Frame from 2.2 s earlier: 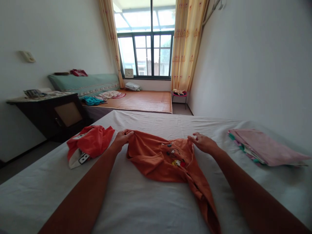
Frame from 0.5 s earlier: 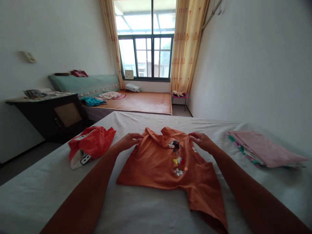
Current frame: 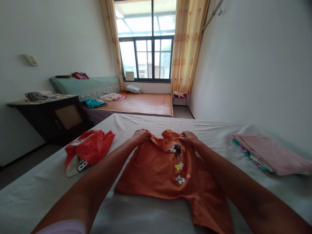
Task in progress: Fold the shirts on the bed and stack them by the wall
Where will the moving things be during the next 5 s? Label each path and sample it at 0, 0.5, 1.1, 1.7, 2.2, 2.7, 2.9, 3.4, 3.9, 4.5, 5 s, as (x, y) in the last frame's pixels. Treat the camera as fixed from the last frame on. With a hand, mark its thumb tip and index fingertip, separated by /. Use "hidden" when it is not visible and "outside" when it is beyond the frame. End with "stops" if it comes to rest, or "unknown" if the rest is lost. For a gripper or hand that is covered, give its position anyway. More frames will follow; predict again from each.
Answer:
orange Mickey Mouse T-shirt: (166, 166) (167, 150) (171, 153) (172, 144) (173, 142) (173, 143) (173, 143) (172, 143) (166, 141) (169, 143) (169, 143)
left hand: (148, 137)/(151, 137) (147, 129)/(150, 126) (137, 176)/(141, 177) (146, 140)/(145, 140) (142, 140)/(145, 136) (141, 140)/(144, 135) (141, 143)/(143, 139) (169, 145)/(173, 145) (184, 151)/(183, 143) (156, 139)/(152, 135) (157, 139)/(158, 134)
right hand: (180, 138)/(181, 136) (193, 128)/(190, 123) (213, 179)/(207, 179) (199, 141)/(198, 143) (203, 144)/(202, 138) (205, 143)/(203, 139) (206, 144)/(205, 140) (200, 143)/(198, 140) (188, 151)/(186, 144) stops

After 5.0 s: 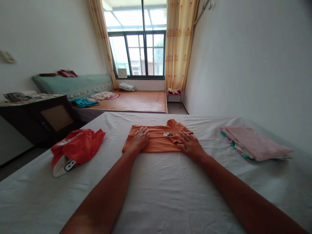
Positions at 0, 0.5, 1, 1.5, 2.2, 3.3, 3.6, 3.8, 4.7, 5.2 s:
orange Mickey Mouse T-shirt: (159, 138) (157, 139) (157, 137) (156, 135) (154, 143) (154, 144) (165, 145) (185, 144) stops
left hand: (148, 135)/(149, 131) (141, 135)/(140, 133) (135, 128)/(135, 124) (133, 128)/(136, 127) (129, 141)/(133, 141) (131, 140)/(128, 139) (138, 138)/(135, 138) (159, 131)/(157, 130) (174, 146)/(173, 137) (173, 147)/(173, 137)
right hand: (179, 145)/(177, 136) (182, 143)/(183, 141) (177, 125)/(179, 124) (179, 122)/(179, 122) (184, 146)/(183, 146) (171, 147)/(167, 141) (188, 131)/(182, 129) (203, 126)/(197, 125) (181, 140)/(181, 134) (189, 139)/(187, 136)

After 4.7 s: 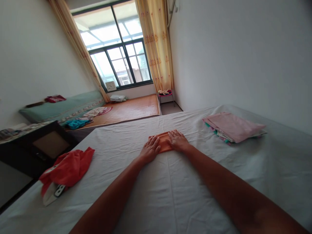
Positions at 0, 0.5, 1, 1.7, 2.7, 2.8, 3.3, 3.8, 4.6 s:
orange Mickey Mouse T-shirt: (164, 142) (165, 142) (194, 104) hidden (227, 125) stops
red T-shirt with white lettering: (67, 170) (67, 170) (67, 170) (67, 170) (71, 173) (71, 174) (137, 151) (139, 150) (152, 147)
right hand: (167, 141)/(167, 135) (172, 138)/(172, 135) (202, 104)/(200, 100) unknown

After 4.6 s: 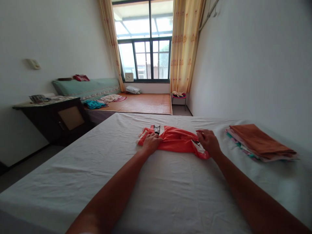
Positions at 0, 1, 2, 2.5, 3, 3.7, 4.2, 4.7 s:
red T-shirt with white lettering: (175, 140) (172, 137) (181, 139) (177, 141) (176, 135) (180, 136) (183, 155) (175, 157)
left hand: (160, 142)/(163, 140) (152, 155)/(157, 155) (141, 138)/(145, 136) (146, 139)/(147, 138) (141, 128)/(140, 126) (143, 149)/(146, 147) (145, 132)/(143, 133) (141, 138)/(144, 135)

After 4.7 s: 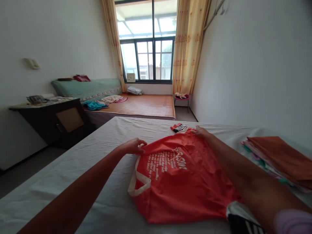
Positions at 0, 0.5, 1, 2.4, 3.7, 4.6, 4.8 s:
red T-shirt with white lettering: (184, 177) (183, 153) (190, 158) (192, 168) (189, 151) (190, 152) (190, 154)
left hand: (143, 151)/(146, 146) (145, 115)/(143, 112) (146, 171)/(158, 167) (133, 179)/(138, 177) (144, 148)/(139, 151) (150, 152)/(151, 147) (148, 149)/(150, 144)
right hand: (191, 132)/(194, 129) (204, 115)/(208, 113) (236, 166)/(229, 161) unknown

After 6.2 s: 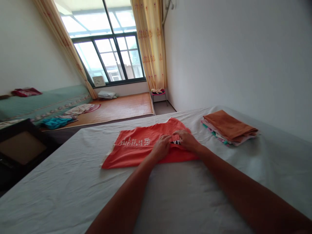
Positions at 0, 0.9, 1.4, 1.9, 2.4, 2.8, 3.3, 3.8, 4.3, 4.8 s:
red T-shirt with white lettering: (149, 145) (157, 145) (153, 145) (157, 147) (156, 147) (152, 152) (154, 153) (154, 153) (152, 153) (158, 151)
left hand: (169, 142)/(174, 138) (125, 136)/(124, 134) (120, 137)/(118, 134) (119, 138)/(118, 134) (120, 134)/(122, 132) (109, 148)/(112, 147) (110, 153)/(114, 151) (107, 158)/(113, 155) (112, 155)/(107, 153) unknown
right hand: (180, 138)/(173, 136) (174, 143)/(171, 138) (173, 144)/(170, 138) (171, 121)/(174, 120) (170, 120)/(170, 119) (183, 136)/(186, 136) (182, 136)/(181, 133) (184, 142)/(180, 139) (172, 154)/(167, 149) (186, 136)/(181, 135)

